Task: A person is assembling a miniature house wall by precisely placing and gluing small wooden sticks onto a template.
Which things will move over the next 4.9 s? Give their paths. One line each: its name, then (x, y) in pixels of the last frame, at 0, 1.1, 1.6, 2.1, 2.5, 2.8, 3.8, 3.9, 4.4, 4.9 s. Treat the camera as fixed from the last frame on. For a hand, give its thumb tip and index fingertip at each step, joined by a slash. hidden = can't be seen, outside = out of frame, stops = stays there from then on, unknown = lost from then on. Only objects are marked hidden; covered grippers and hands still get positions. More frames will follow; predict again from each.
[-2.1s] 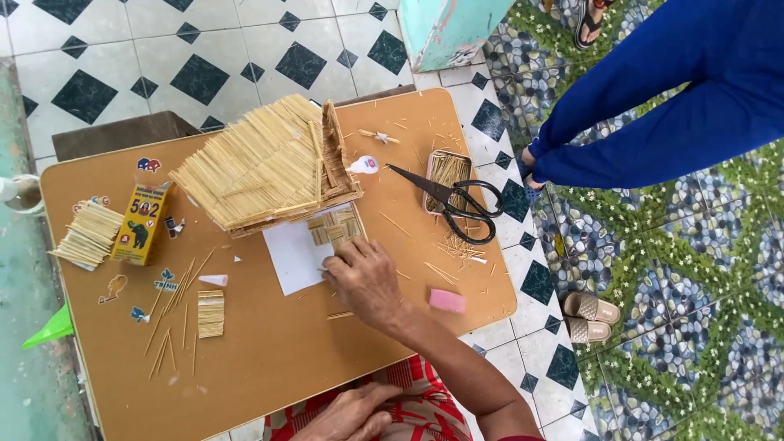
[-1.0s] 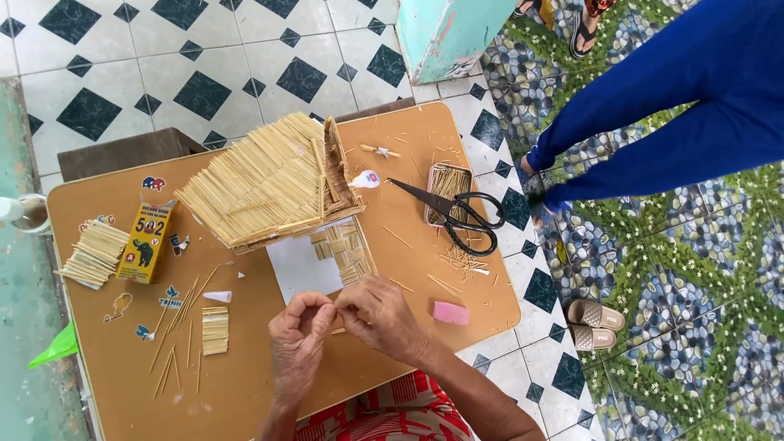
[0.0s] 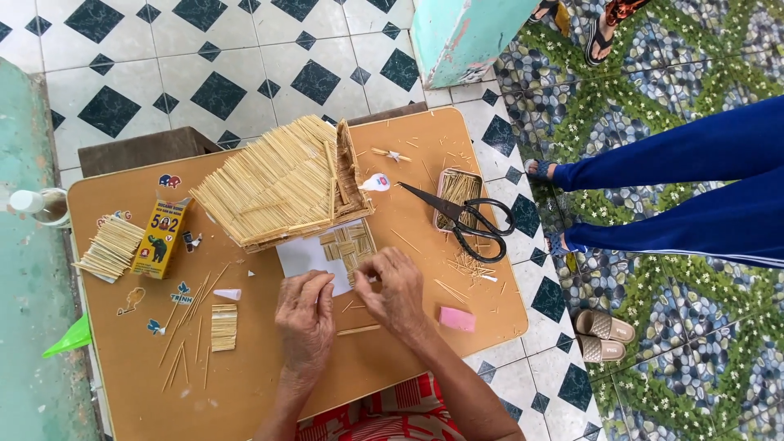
short wooden stick: (355, 283) hidden hidden hidden hidden hidden hidden hidden (390, 300) (403, 300)
left hand: (330, 281)/(331, 275) (337, 273)/(339, 269) (334, 274)/(342, 267) (336, 270)/(343, 267) (337, 270)/(343, 267) (338, 270)/(342, 268) (339, 273)/(344, 271) (338, 273)/(343, 272) (390, 303)/(388, 297) (367, 305)/(367, 303)
right hand: (359, 270)/(366, 273) (356, 246)/(359, 249) (347, 249)/(351, 251) (350, 249)/(352, 251) (349, 247)/(351, 251) (348, 247)/(352, 249) (355, 247)/(355, 248) (361, 247)/(363, 248) (392, 298)/(396, 296) (400, 297)/(406, 298)

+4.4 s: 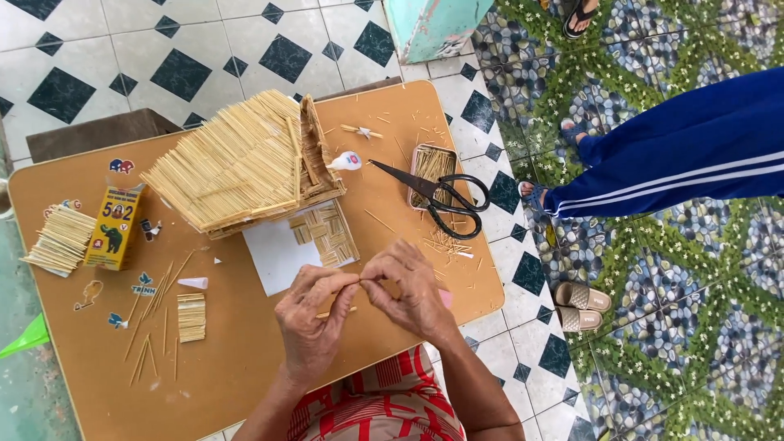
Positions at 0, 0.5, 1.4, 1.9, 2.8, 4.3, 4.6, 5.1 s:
left hand: (357, 283)/(355, 277) (337, 287)/(336, 285) (309, 306)/(306, 305) (327, 297)/(325, 295) (328, 295)/(325, 295) (368, 289)/(369, 285) (368, 294)/(368, 281) (368, 287)/(369, 284)
right hand: (362, 278)/(366, 276) (370, 278)/(376, 278) (331, 282)/(339, 284) (342, 284)/(348, 281) (364, 272)/(371, 274) (386, 279)/(389, 279) (394, 274)/(385, 269) (384, 278)/(381, 276)

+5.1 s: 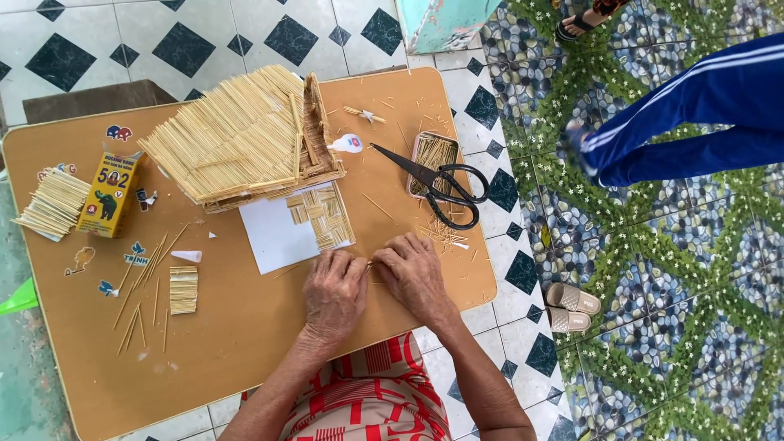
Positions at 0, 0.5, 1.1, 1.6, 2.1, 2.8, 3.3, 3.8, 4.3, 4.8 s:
left hand: (361, 271)/(363, 268) (360, 274)/(359, 272) (366, 274)/(362, 274) (367, 267)/(363, 272) (365, 265)/(360, 269) (368, 276)/(367, 269) (370, 273)/(369, 271) (372, 271)/(369, 263) (370, 271)/(367, 273) (224, 294)/(208, 278)
right hand: (378, 263)/(375, 260) (383, 272)/(382, 255) (377, 263)/(378, 264) (389, 263)/(391, 267) (395, 264)/(397, 266) (399, 253)/(391, 250) (396, 259)/(385, 254) (388, 272)/(378, 265) (379, 270)/(375, 269) (382, 268)/(378, 261)

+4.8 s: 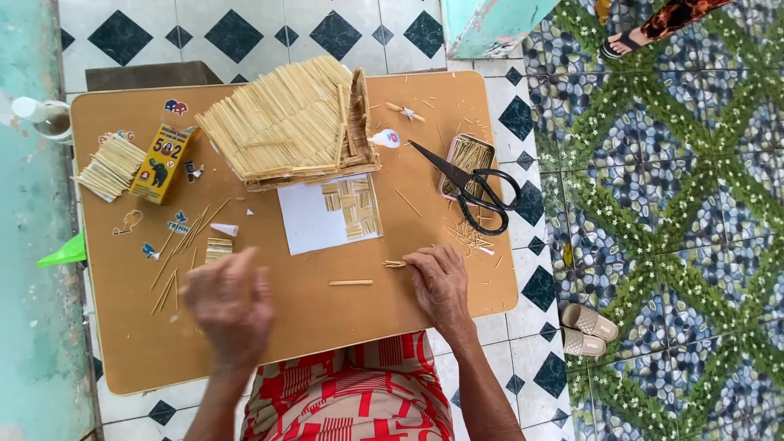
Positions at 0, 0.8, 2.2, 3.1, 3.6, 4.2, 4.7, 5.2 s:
bunch of long thin wooden sticks: (165, 290) (171, 277) (158, 263) (135, 264) (288, 255) (327, 257) (320, 260) (311, 278)
left hand: (259, 268)/(247, 251) (187, 280)/(166, 281) (151, 269)/(152, 274) (113, 283)/(124, 286) (282, 252)/(287, 252) (314, 248)/(318, 248) (316, 260)/(317, 253) (288, 275)/(289, 271)
right hand: (410, 263)/(407, 255) (182, 236)/(161, 230) (164, 218)/(165, 223) (148, 262)/(153, 261) (293, 253)/(291, 244) (316, 257)/(323, 243) (320, 269)/(318, 247) (293, 279)/(293, 269)

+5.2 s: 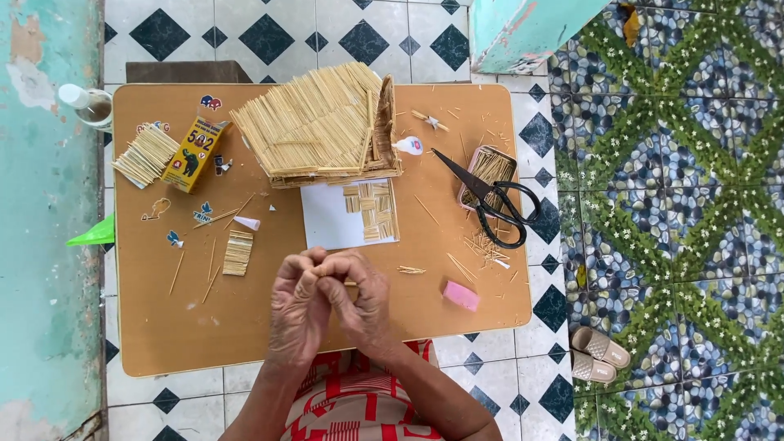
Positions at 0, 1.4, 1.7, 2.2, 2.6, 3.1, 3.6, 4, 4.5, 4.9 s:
bunch of long thin wooden sticks: (333, 281) (279, 276) (280, 276) (286, 282) (286, 284) (284, 286) (286, 285) (289, 278) (289, 259) (293, 263)
left hand: (312, 275)/(312, 272) (215, 214)/(208, 222) (213, 223)/(208, 220) (216, 220)/(209, 222) (216, 223)/(209, 226) (219, 226)/(214, 226) (215, 224)/(208, 230) (207, 224)/(207, 225) (254, 269)/(240, 244) (283, 291)/(269, 268)
right hand: (317, 280)/(318, 270) (290, 275)/(278, 267) (285, 277)/(277, 272) (285, 279)/(282, 277) (284, 283)/(283, 280) (282, 284)/(281, 283) (285, 282)/(282, 280) (285, 280)/(282, 276) (279, 282)/(273, 271) (284, 284)/(278, 280)

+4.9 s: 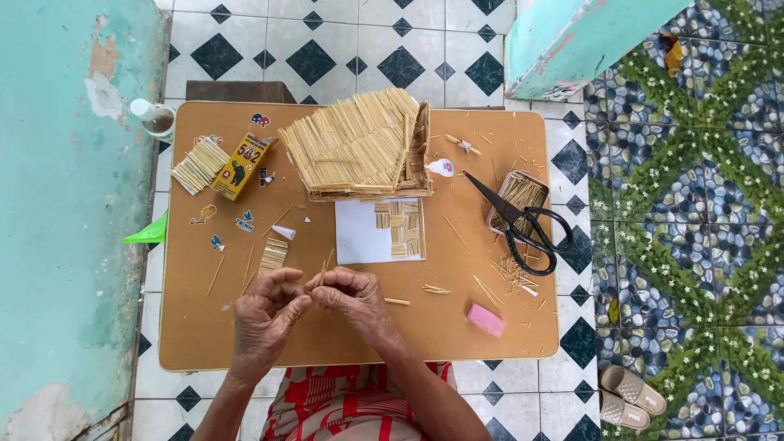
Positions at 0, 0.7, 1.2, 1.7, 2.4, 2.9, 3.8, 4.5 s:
bunch of long thin wooden sticks: (323, 273) (286, 317) (284, 316) (285, 314) (283, 312) (280, 312) (320, 311) (320, 309)
left hand: (311, 300)/(300, 277) (271, 224)/(264, 219) (273, 218)/(261, 221) (261, 228)/(253, 234) (246, 239)/(242, 241) (228, 244)/(238, 231) (322, 319)/(308, 300) (319, 312)/(319, 296)
right hand: (314, 292)/(308, 288) (300, 300)/(298, 303) (298, 301)/(298, 304) (297, 300)/(297, 303) (295, 299)/(296, 302) (297, 300)/(295, 302) (322, 315)/(320, 305) (326, 304)/(326, 299)

